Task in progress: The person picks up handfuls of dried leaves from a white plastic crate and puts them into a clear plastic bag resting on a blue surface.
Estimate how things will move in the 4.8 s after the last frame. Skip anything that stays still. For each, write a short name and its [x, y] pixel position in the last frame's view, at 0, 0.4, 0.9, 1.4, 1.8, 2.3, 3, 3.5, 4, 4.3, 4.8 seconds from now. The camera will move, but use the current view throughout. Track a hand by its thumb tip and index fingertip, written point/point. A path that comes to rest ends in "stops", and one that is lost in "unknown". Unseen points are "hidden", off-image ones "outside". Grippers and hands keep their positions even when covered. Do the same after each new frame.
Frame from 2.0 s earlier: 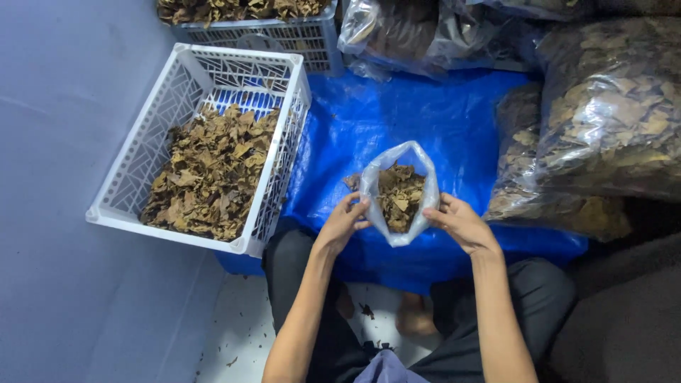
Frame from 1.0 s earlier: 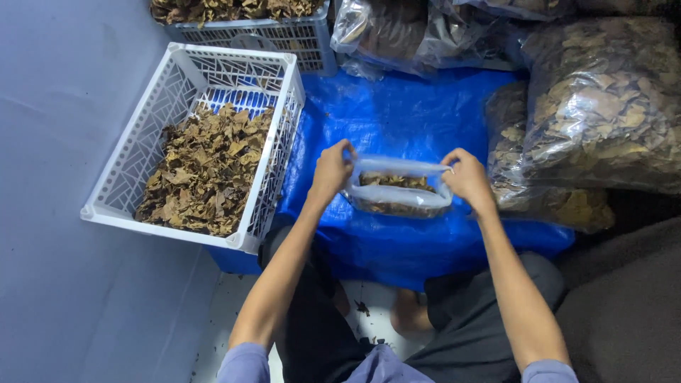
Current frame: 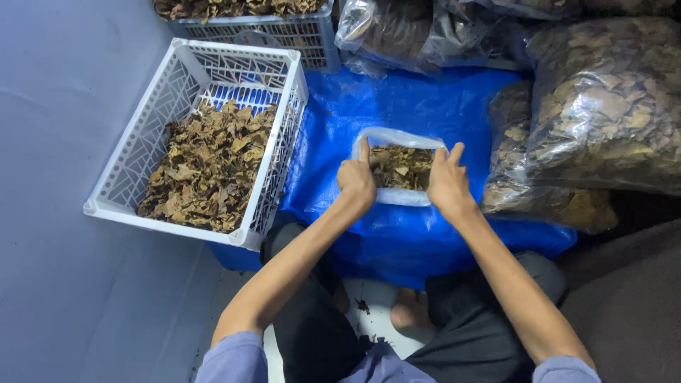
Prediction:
clear plastic bag with rolled rim: [400, 168] [395, 166] [412, 156] [403, 155] [398, 166] stops
handful of dried brown leaves: hidden hidden hidden hidden hidden hidden [182, 163] [163, 171] [166, 169] [161, 164] [143, 156]
left hand: [354, 172]/[360, 138] [360, 173]/[365, 133] [365, 165]/[373, 136] [328, 197]/[323, 167] [126, 204]/[124, 189] [147, 177]/[127, 170] [172, 183]/[154, 178] [155, 181]/[160, 184] [166, 186]/[159, 171] [151, 183]/[154, 170] [92, 167]/[105, 153]
right hand: [442, 185]/[442, 156] [410, 184]/[412, 173] [387, 179]/[384, 149] [385, 180]/[377, 148] [315, 168]/[327, 136] [152, 138]/[170, 108] [182, 153]/[181, 135] [131, 170]/[162, 161] [178, 189]/[157, 166] [172, 170]/[151, 160] [153, 144]/[149, 132]

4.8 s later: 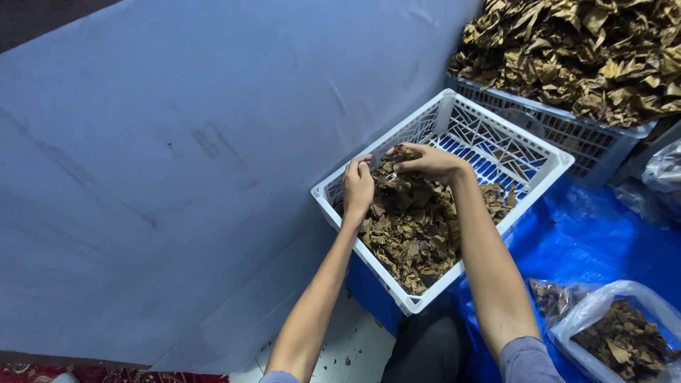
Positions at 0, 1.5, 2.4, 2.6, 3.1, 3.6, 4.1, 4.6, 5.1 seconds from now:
clear plastic bag with rolled rim: [617, 336] [617, 336] [617, 336] [617, 336] [617, 336] [646, 343] [638, 350] [666, 366] [652, 357]
handful of dried brown leaves: [389, 171] [429, 189] [669, 353] [653, 345] [656, 354] hidden hidden hidden hidden
left hand: [362, 164]/[371, 156] [412, 179]/[430, 179] [663, 308]/[658, 307] [658, 313]/[643, 310] [652, 342]/[661, 332] [606, 319]/[612, 308] [593, 312]/[592, 303] [649, 368]/[666, 375] outside/[649, 382]
right hand: [399, 165]/[398, 151] [410, 190]/[424, 167] outside [657, 339]/outside [667, 345]/[670, 326] [611, 367]/[614, 342] [646, 348]/[618, 331] outside outside

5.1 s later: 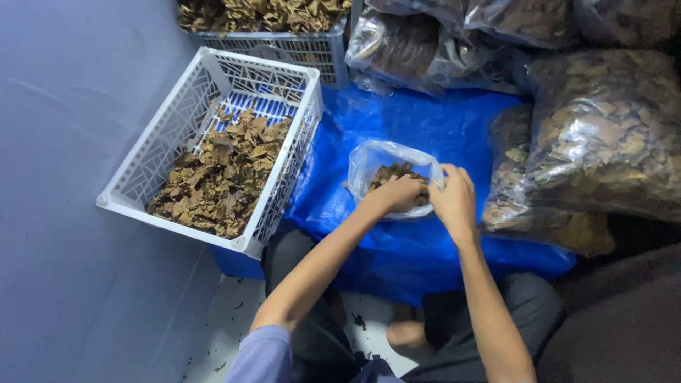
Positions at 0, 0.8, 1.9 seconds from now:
clear plastic bag with rolled rim: [395, 180] [411, 181] [407, 170]
left hand: [417, 203]/[422, 199] [373, 172]/[355, 154] [381, 186]/[353, 155]
right hand: [435, 185]/[438, 170] [410, 179]/[406, 157] [395, 181]/[382, 153]

